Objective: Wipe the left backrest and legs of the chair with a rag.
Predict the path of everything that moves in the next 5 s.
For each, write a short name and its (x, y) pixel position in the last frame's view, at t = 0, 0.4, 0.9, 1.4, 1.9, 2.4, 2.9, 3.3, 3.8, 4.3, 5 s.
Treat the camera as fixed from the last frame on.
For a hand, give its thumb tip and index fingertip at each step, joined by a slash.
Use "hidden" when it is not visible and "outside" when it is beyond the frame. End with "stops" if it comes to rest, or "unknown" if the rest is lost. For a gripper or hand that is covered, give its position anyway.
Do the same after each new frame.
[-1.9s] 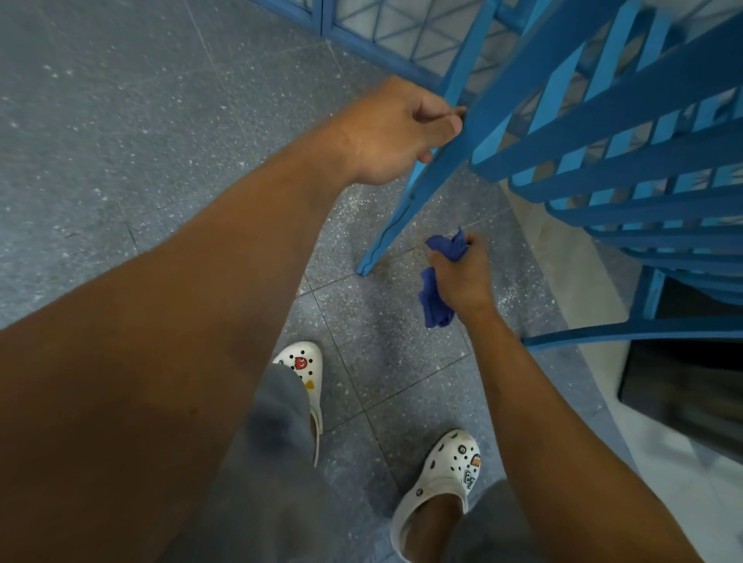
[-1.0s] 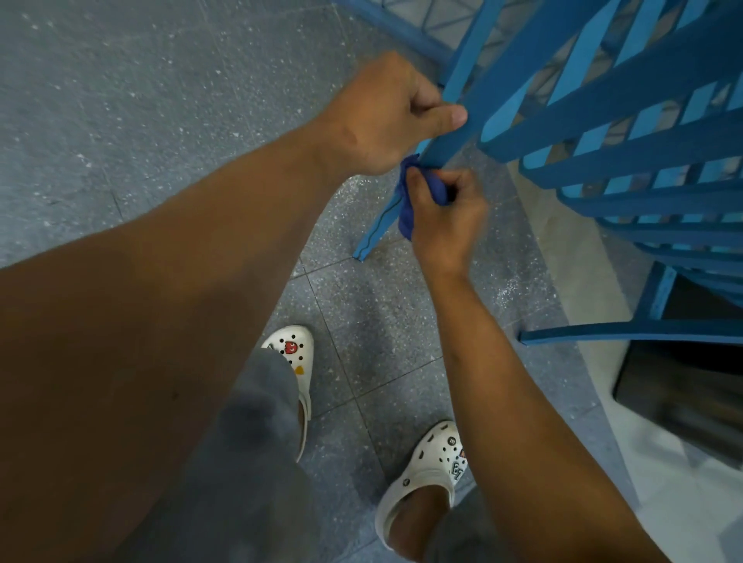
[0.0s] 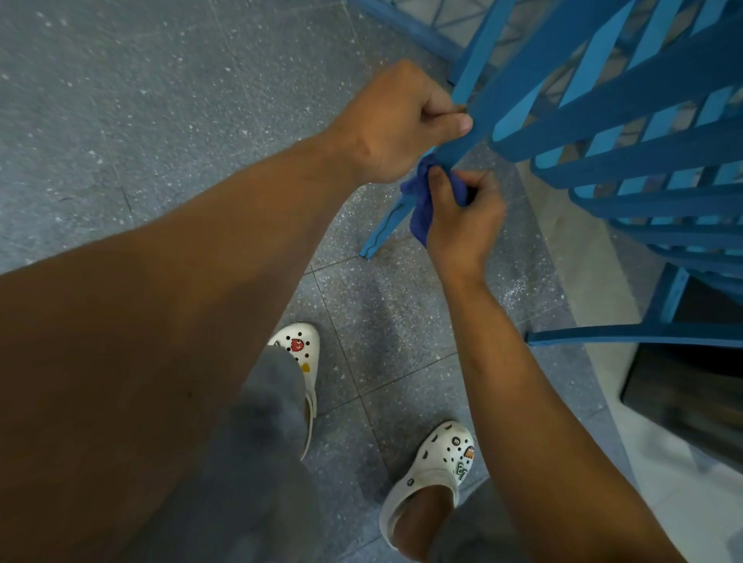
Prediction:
blue rag: (430, 197) (404, 229) (400, 236) (399, 228) (413, 215) (401, 222) (377, 248) (373, 256) (372, 257) (379, 250) (360, 284)
blue slatted metal chair: (609, 151) (599, 151) (575, 137) (566, 126) (551, 126) (538, 122) (495, 134) (478, 146) (479, 148) (478, 150) (473, 156)
left hand: (465, 118)/(428, 139) (450, 131)/(417, 153) (433, 156)/(418, 158) (436, 157)/(426, 159) (430, 155)/(416, 166) (432, 161)/(412, 168) (413, 184)/(408, 184) (396, 205)/(392, 199) (389, 212)/(390, 209) (384, 217)/(383, 219) (382, 220)/(368, 235)
right hand: (438, 180)/(439, 191) (406, 207)/(409, 221) (398, 212)/(405, 228) (402, 212)/(411, 223) (416, 193)/(427, 208) (410, 204)/(415, 214) (383, 232)/(389, 243) (377, 239)/(385, 250) (374, 242)/(381, 250) (380, 235)/(388, 243) (367, 266)/(365, 273)

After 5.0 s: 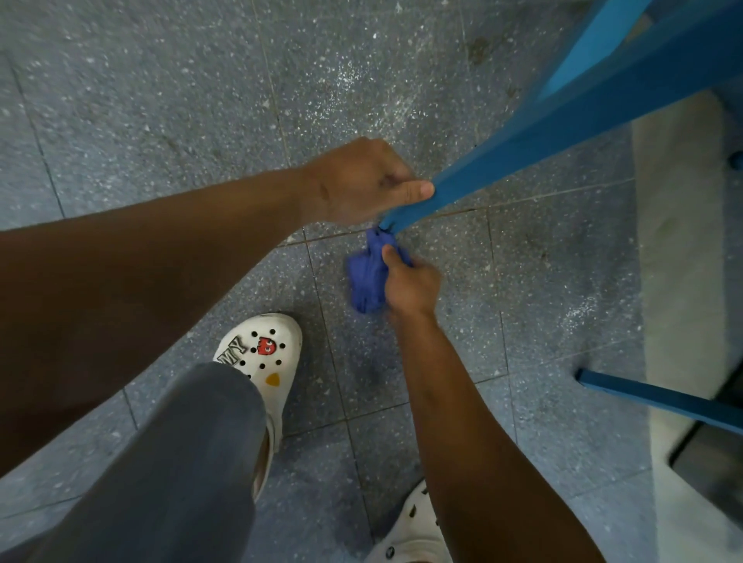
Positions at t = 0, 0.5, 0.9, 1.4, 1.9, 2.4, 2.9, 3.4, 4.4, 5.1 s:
blue rag: (371, 273) (365, 257) (364, 257) (433, 227) outside hidden hidden hidden hidden hidden
blue slatted metal chair: (621, 93) (614, 94) (619, 88) outside outside outside outside outside hidden hidden
left hand: (433, 185)/(400, 205) (419, 187)/(406, 205) (420, 190)/(415, 197) (484, 143)/(492, 153) unknown
right hand: (386, 248)/(383, 258) (387, 241)/(382, 239) (386, 243)/(385, 240) (476, 203)/(474, 191) unknown

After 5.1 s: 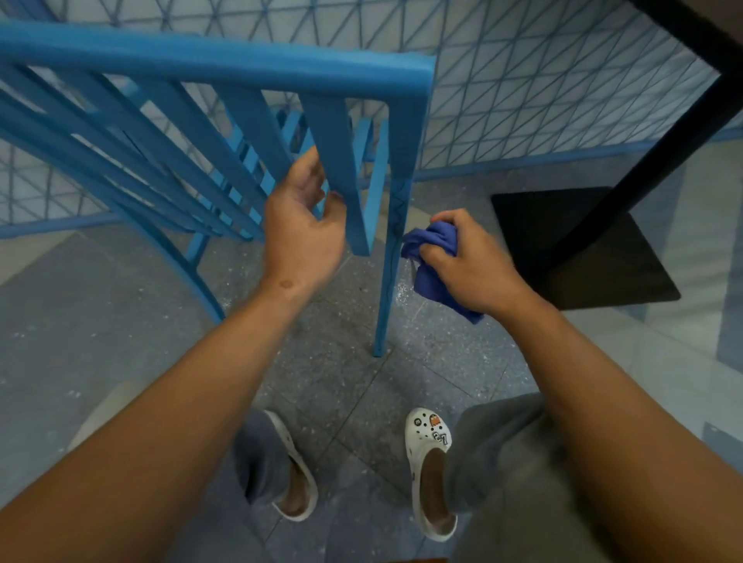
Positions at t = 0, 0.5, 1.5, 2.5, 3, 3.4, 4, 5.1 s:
blue rag: (434, 265) (421, 244) (416, 228) (411, 216) (415, 204) (416, 202) (415, 236) (410, 269)
blue slatted metal chair: (250, 163) (258, 168) (266, 170) stops
left hand: (345, 192)/(335, 151) (350, 208)/(348, 208) (365, 223)/(361, 224) (367, 199)/(353, 205) (366, 199)/(353, 204) (362, 210)/(357, 210) (361, 227)/(341, 263) (368, 230)/(354, 237)
right hand: (426, 244)/(429, 228) (400, 224)/(412, 223) (393, 209)/(414, 212) (388, 191)/(420, 199) (391, 177)/(425, 185) (393, 180)/(426, 187) (386, 227)/(413, 222) (390, 263)/(406, 260)

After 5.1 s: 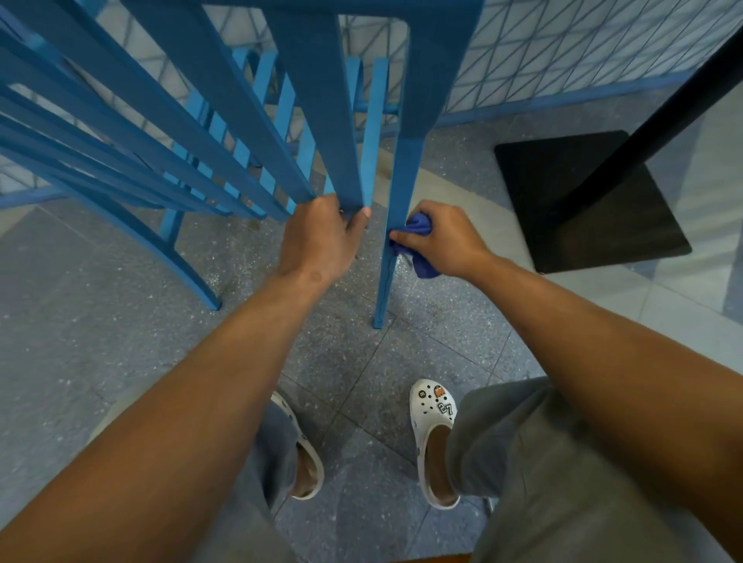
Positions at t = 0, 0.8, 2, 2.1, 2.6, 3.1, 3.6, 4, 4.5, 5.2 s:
blue rag: (417, 244) (426, 217) (420, 257) (422, 259) (413, 253) (410, 263) (413, 251) (407, 260) (402, 270) (373, 314)
blue slatted metal chair: (238, 133) (232, 133) (241, 144) (238, 143) (252, 136) (259, 135) (258, 136) (266, 145) (293, 173) (313, 194)
left hand: (367, 201)/(350, 209) (349, 203)/(346, 210) (405, 227)/(401, 208) (408, 220)/(404, 200) (399, 202)/(386, 223) (398, 208)/(387, 230) (399, 220)/(391, 229) (394, 239)/(399, 235) (391, 234)/(377, 256) (384, 281)/(387, 291)
right hand: (393, 238)/(412, 233) (397, 210)/(416, 204) (401, 249)/(410, 243) (401, 255)/(410, 246) (390, 252)/(402, 246) (388, 256)/(400, 253) (391, 246)/(410, 244) (386, 253)/(405, 253) (385, 262)/(402, 264) (381, 304)/(378, 297)

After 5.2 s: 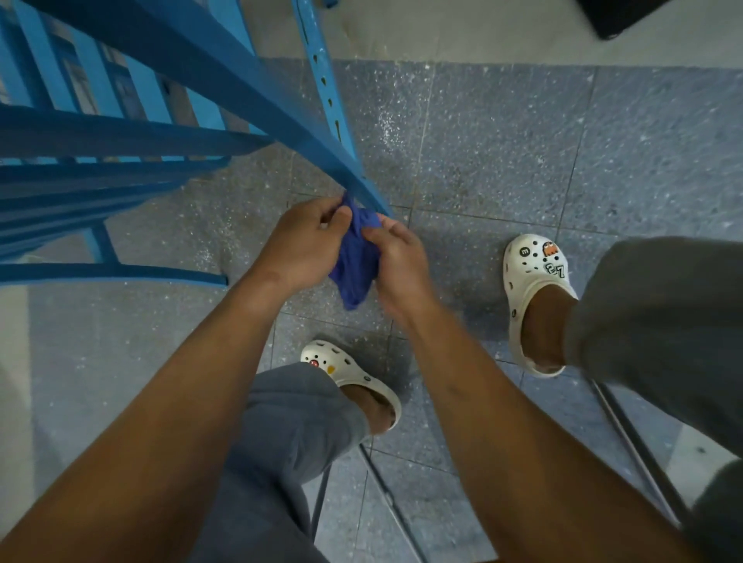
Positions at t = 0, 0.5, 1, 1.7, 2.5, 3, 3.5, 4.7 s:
blue rag: (355, 253) (343, 228) (339, 223) (355, 179) (370, 193) (372, 199) (368, 252) (364, 237)
blue slatted metal chair: (151, 133) (188, 123) (189, 130) (167, 120) (179, 126) (182, 129) (184, 134) (187, 136)
left hand: (343, 207)/(359, 214) (331, 170)/(336, 176) (337, 164)/(337, 168) (315, 148)/(321, 179) (319, 149)/(319, 183) (323, 149)/(321, 183) (347, 169)/(343, 193) (357, 179)/(352, 183)
right hand: (360, 234)/(352, 227) (354, 208)/(361, 202) (358, 194)/(348, 200) (360, 157)/(351, 154) (365, 167)/(357, 165) (367, 171)/(359, 171) (378, 236)/(382, 229) (379, 216)/(373, 220)

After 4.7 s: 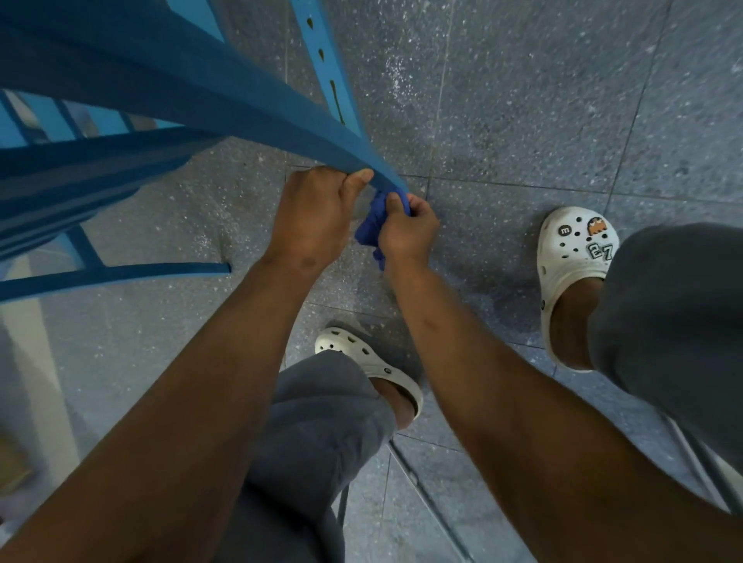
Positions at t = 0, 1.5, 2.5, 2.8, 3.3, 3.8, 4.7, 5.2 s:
blue rag: (376, 224) (392, 227) (397, 230) (396, 231) (385, 215) (306, 182) hidden hidden
blue slatted metal chair: (134, 122) (210, 123) (190, 119) (187, 117) (34, 104) (34, 104) hidden hidden
left hand: (363, 160)/(358, 164) (385, 181)/(382, 191) (381, 180)/(380, 198) (375, 183)/(376, 204) (356, 187)/(369, 201) (192, 227)/(150, 99) unknown
right hand: (393, 197)/(386, 203) (408, 207)/(405, 209) (420, 221)/(405, 224) (415, 218)/(399, 223) (400, 179)/(387, 192) (302, 110)/(283, 96) unknown

